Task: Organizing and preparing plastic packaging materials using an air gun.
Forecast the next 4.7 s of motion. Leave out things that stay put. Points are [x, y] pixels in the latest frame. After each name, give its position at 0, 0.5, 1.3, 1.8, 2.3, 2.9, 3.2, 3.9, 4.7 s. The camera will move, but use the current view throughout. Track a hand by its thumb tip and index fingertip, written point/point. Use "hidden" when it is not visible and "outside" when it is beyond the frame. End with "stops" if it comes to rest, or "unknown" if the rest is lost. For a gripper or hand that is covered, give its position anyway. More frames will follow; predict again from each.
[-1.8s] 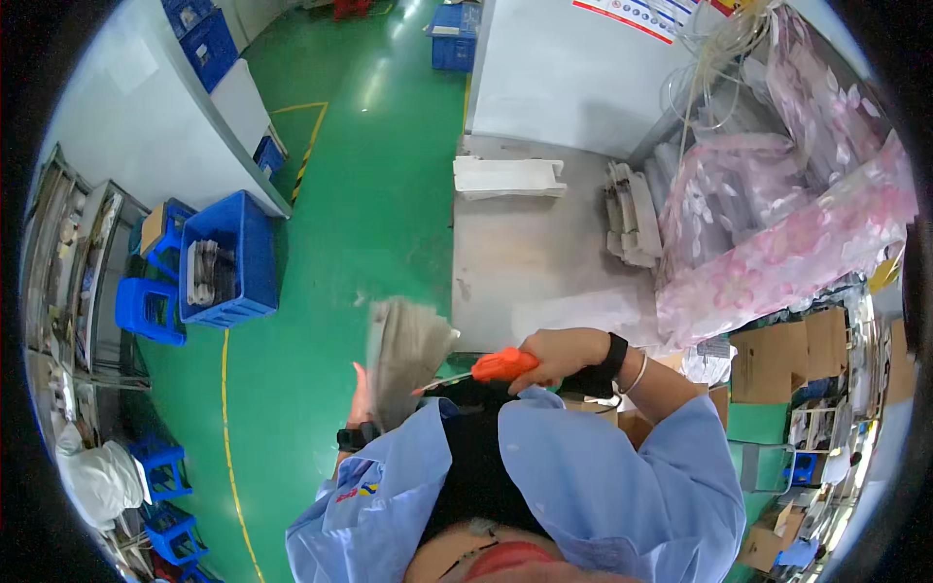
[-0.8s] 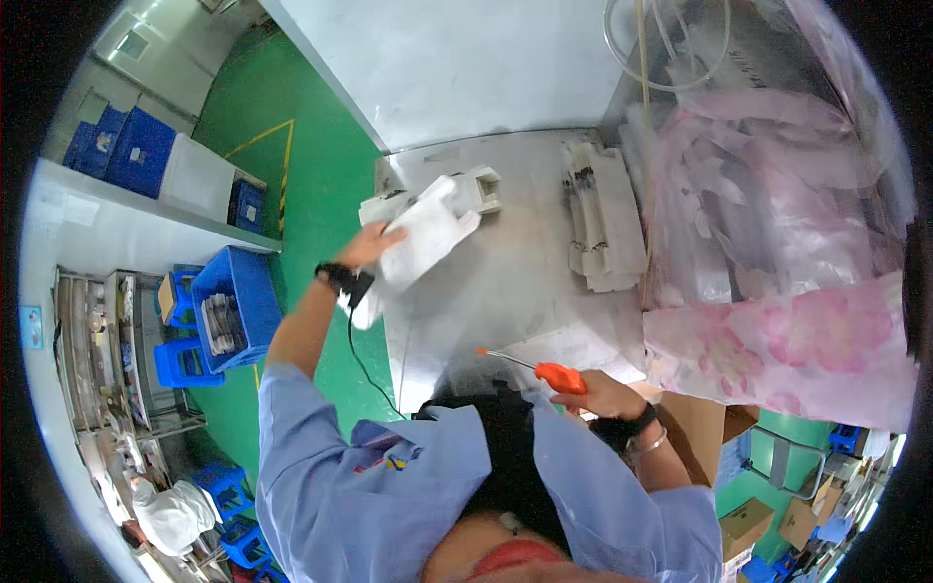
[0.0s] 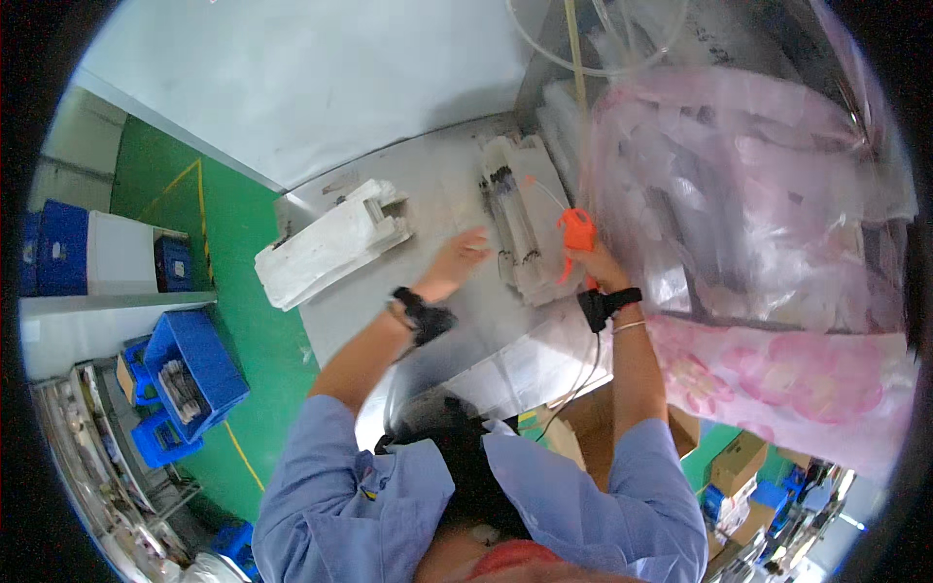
orange air gun: [577, 232] [567, 209] [578, 216] [579, 289] [525, 317] [500, 290] [442, 291] [441, 305] [437, 299]
stack of translucent plastic sheets: [516, 216] [516, 195] [529, 197] [466, 244] [384, 339] [384, 328] [382, 337] [389, 354] [387, 355]
left hand: [482, 250]/[484, 233] [539, 217]/[530, 216] [548, 190]/[536, 188] [466, 271]/[452, 242] [385, 346]/[385, 332] [397, 333]/[382, 310] [411, 348]/[394, 307] [346, 377]/[336, 341] [407, 366]/[381, 325]
right hand: [567, 247]/[567, 232] [554, 225]/[554, 220] [566, 228]/[561, 223] [563, 306]/[561, 304] [513, 349]/[523, 336] [502, 324]/[497, 298] [435, 356]/[435, 294] [439, 352]/[432, 319] [442, 331]/[429, 319]

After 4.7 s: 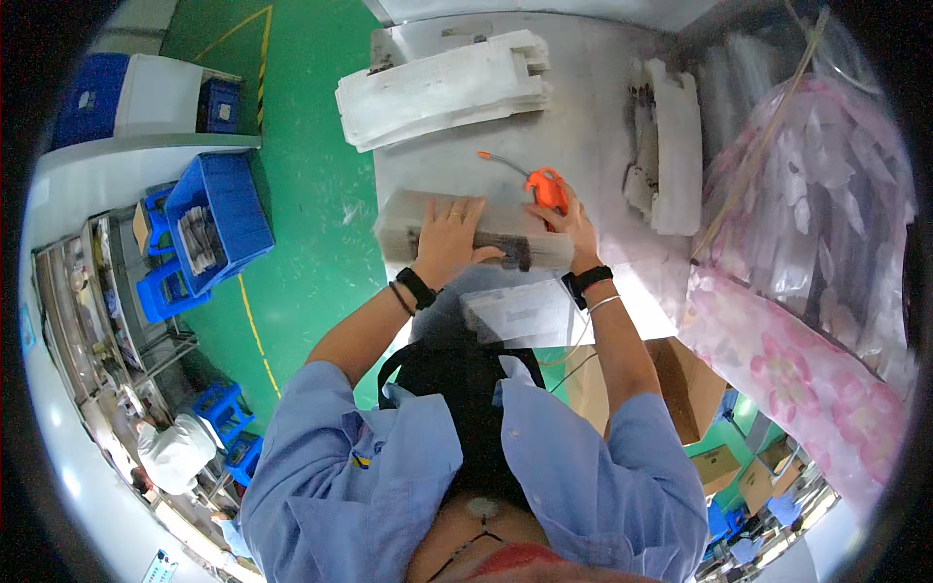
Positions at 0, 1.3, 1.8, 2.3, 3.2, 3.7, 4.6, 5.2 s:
orange air gun: [545, 189] [629, 292] [431, 441] [411, 440] [412, 445] [432, 458] [430, 459] [414, 463]
stack of translucent plastic sheets: [474, 235] [429, 284] [390, 369] [377, 369] [380, 366] [386, 377] [381, 380] [378, 378]
left hand: [492, 254]/[478, 198] [424, 299]/[409, 279] [363, 380]/[391, 376] [348, 383]/[378, 371] [345, 375]/[371, 362] [350, 386]/[379, 378] stops
right hand: [538, 226]/[530, 209] [620, 319]/[601, 305] [436, 469]/[462, 454] [418, 463]/[445, 455] [420, 470]/[449, 462] [434, 480]/[458, 469] [429, 481]/[454, 468] [417, 486]/[444, 475]

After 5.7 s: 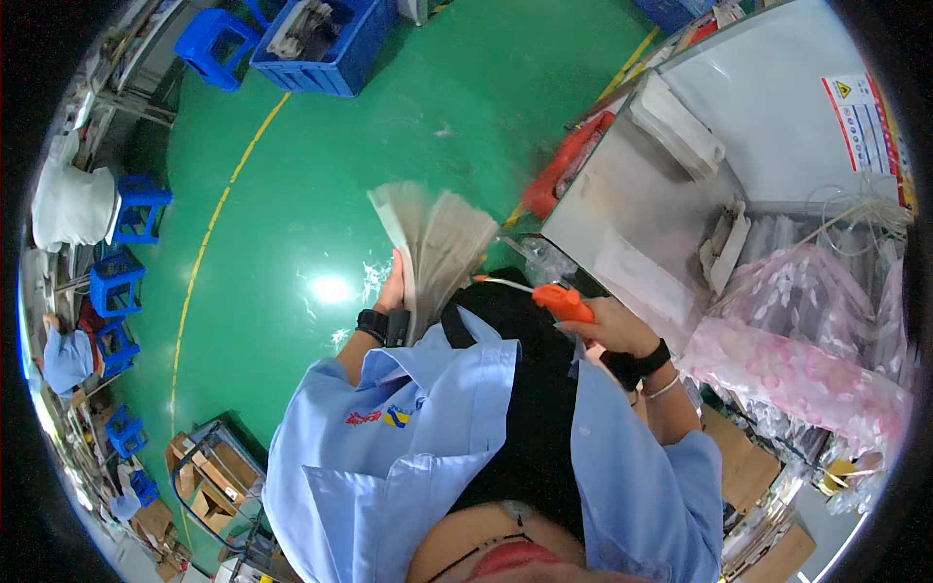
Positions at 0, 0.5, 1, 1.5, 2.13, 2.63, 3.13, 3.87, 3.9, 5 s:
orange air gun: [561, 303] [587, 247] [552, 151] [663, 240] [651, 303] [639, 297] [643, 299] [646, 298] [644, 306] [642, 308]
stack of translucent plastic sheets: [434, 262] [437, 206] [467, 49] [514, 161] [489, 239] [478, 232] stops
left hand: [394, 248]/[426, 252] [404, 194]/[426, 199] [421, 57]/[448, 48] [482, 124]/[500, 149] [436, 228]/[470, 235] [427, 230]/[460, 236] [423, 227]/[462, 229] stops
right hand: [562, 329]/[578, 332] [577, 267]/[573, 250] [518, 172]/[533, 146] [651, 276]/[649, 237] [655, 325]/[659, 320] [646, 324]/[648, 321] [645, 317]/[647, 312] [644, 333]/[645, 329] [645, 330]/[646, 325] [640, 343]/[647, 344]

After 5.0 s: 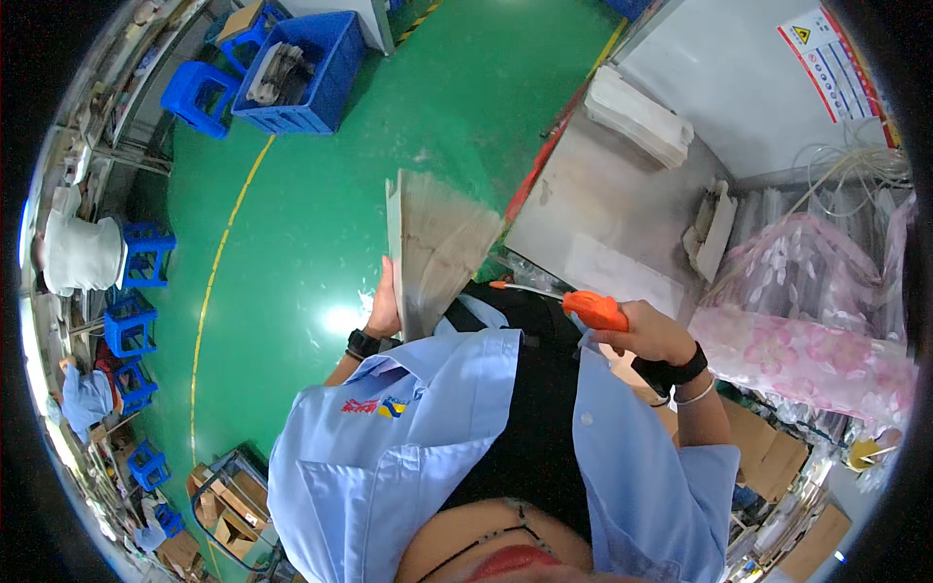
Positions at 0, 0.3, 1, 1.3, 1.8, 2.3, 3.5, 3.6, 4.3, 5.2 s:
orange air gun: [593, 310] [598, 305] [604, 294] [580, 302] [577, 279] [583, 281] [603, 269] [594, 287] [653, 286] [602, 312]
stack of translucent plastic sheets: [433, 255] [449, 250] [432, 235] [377, 158] [356, 176] [363, 199] [342, 186] [342, 183] [462, 279] [445, 279]
left hand: [385, 258]/[426, 252] [394, 250]/[424, 266] [369, 231]/[410, 227] [332, 181]/[378, 153] [306, 189]/[333, 150] [318, 193]/[337, 148] [300, 188]/[319, 147] [299, 189]/[317, 148] [442, 293]/[439, 263] [427, 259]/[437, 280]
right hand: [592, 347]/[606, 347] [598, 338]/[607, 336] [599, 326]/[600, 321] [573, 348]/[567, 336] [569, 313]/[582, 305] [577, 317]/[582, 301] [588, 305]/[585, 296] [586, 309]/[585, 302] [633, 311]/[634, 309] [598, 342]/[608, 335]

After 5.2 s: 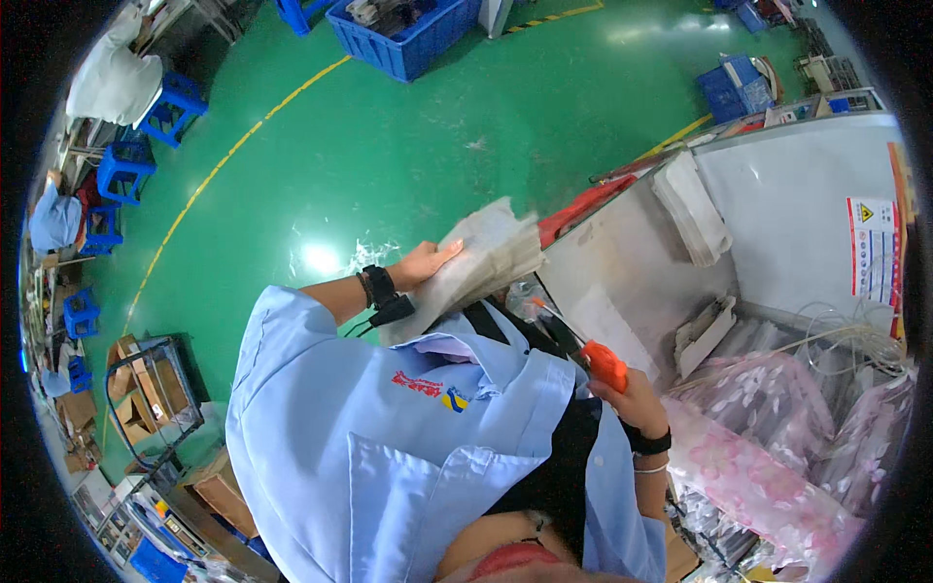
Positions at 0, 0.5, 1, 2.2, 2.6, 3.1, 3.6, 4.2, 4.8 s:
orange air gun: [604, 364] [605, 359] [608, 286] [646, 355] [613, 378] [593, 376] [598, 377] [612, 359] [614, 352]
stack of translucent plastic sheets: [466, 270] [489, 272] [546, 140] [523, 222] [488, 282] [471, 279] [460, 250] [484, 225] [466, 219]
left hand: [461, 244]/[456, 267] [473, 233]/[484, 256] [515, 112]/[543, 133] [519, 182]/[526, 211] [461, 247]/[468, 278] [441, 266]/[448, 276] [424, 236]/[448, 245] [444, 189]/[484, 210] [439, 195]/[474, 204]
right hand: [591, 390]/[599, 387] [593, 381]/[603, 385] [580, 306]/[584, 290] [611, 375]/[606, 337] [599, 409]/[604, 407] [583, 402]/[594, 400] [590, 393]/[600, 392] [603, 377]/[611, 374] [608, 368]/[616, 369]

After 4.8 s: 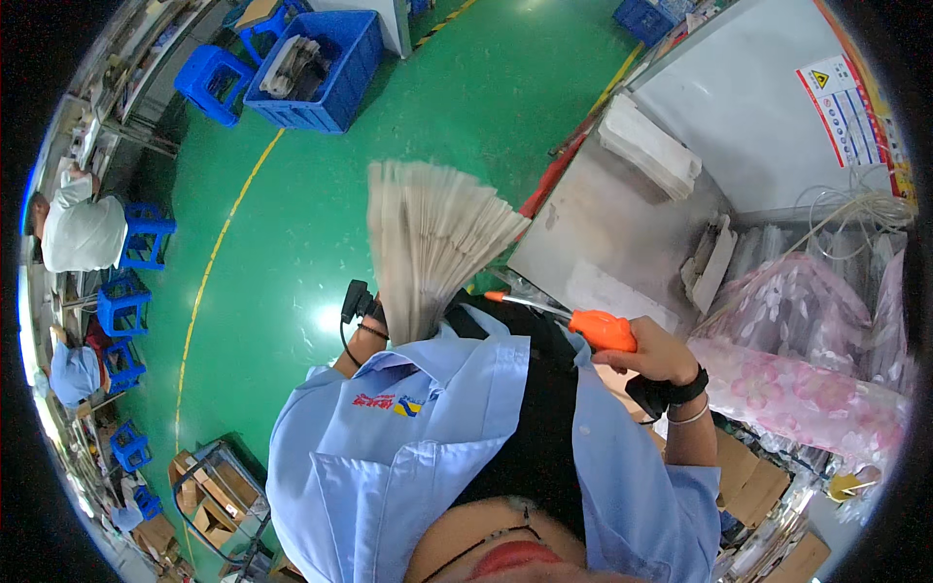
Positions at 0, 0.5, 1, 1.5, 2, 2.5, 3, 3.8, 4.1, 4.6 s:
orange air gun: [601, 329] [605, 316] [599, 333] [598, 324] [590, 322] [603, 319] [609, 339] [660, 290] [650, 291] [597, 262]
stack of translucent plastic sheets: [429, 251] [438, 251] [439, 251] [440, 249] [449, 258] [459, 267] [469, 276] [452, 287] [435, 279] [467, 317]
right hand: [597, 348]/[610, 344] [594, 353]/[608, 344] [594, 355]/[608, 346] [591, 356]/[605, 346] [588, 351]/[601, 336] [594, 350]/[611, 336] [606, 370]/[617, 362] [633, 304]/[630, 295] [625, 306]/[621, 298] [581, 279]/[576, 242]

